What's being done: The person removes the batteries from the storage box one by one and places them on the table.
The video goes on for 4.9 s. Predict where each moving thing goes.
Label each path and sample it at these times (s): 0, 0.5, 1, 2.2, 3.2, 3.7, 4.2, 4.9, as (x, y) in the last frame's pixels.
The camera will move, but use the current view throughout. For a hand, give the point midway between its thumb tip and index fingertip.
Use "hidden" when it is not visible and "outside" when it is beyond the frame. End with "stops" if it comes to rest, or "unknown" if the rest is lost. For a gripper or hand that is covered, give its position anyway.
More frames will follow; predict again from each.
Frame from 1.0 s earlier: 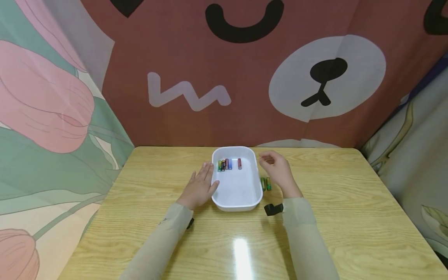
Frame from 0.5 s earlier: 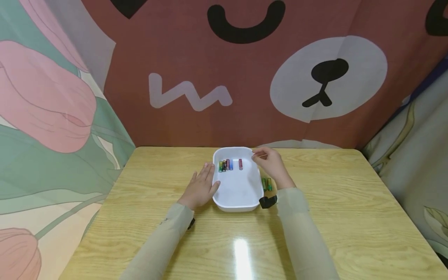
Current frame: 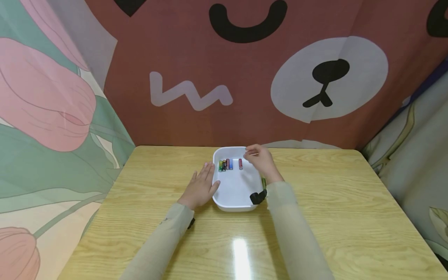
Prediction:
right hand: (247, 153) (241, 156) (240, 157) (241, 166) (239, 167) (236, 165) (237, 161) (238, 159)

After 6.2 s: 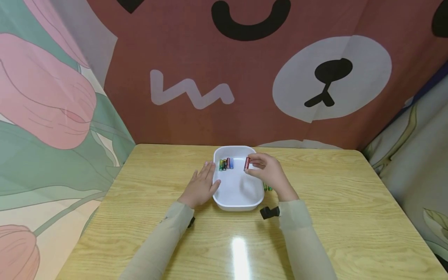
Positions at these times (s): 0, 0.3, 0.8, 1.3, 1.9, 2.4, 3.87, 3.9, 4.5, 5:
red battery: (247, 163) (250, 165) (256, 167) (259, 167) (266, 167) (273, 168) (276, 178) (276, 178) (276, 182) (276, 182)
right hand: (248, 163) (252, 164) (258, 168) (261, 167) (268, 167) (276, 168) (278, 178) (278, 178) (279, 181) (278, 182)

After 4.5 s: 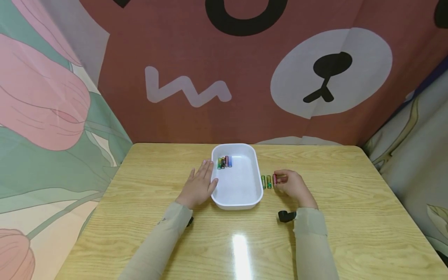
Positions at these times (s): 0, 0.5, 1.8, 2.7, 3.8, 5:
right hand: (277, 179) (277, 180) (278, 179) (275, 170) (256, 159) (236, 151)

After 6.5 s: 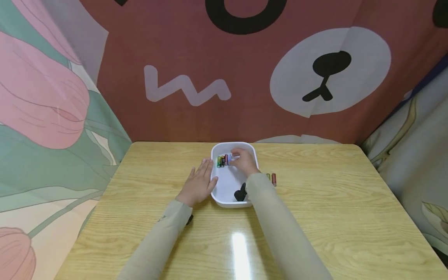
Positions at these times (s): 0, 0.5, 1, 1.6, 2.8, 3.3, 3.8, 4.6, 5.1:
light blue battery: (230, 159) (230, 159) (230, 160) (230, 159) (227, 154) (227, 153) (229, 152) (237, 154) (244, 153)
right hand: (232, 157) (231, 159) (232, 160) (232, 161) (229, 154) (229, 153) (231, 152) (239, 153) (245, 153)

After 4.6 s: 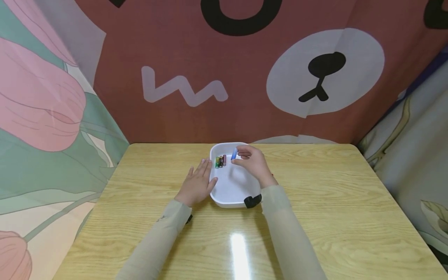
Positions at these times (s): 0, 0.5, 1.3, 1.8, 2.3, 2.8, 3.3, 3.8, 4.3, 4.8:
light blue battery: (234, 155) (240, 153) (250, 158) (257, 160) (267, 159) (274, 162) (279, 165) (281, 170) (280, 175) (278, 178)
right hand: (236, 154) (242, 153) (252, 158) (259, 161) (268, 160) (276, 162) (282, 166) (283, 171) (282, 174) (281, 177)

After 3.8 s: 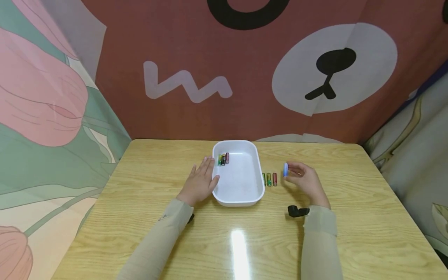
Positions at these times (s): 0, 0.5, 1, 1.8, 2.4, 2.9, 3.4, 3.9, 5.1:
light blue battery: (286, 170) (284, 174) (282, 177) (282, 179) (282, 179) (282, 179) (282, 178) (282, 179) hidden
right hand: (288, 170) (286, 174) (285, 176) (284, 178) (283, 178) (283, 179) (283, 179) (286, 173) (272, 163)

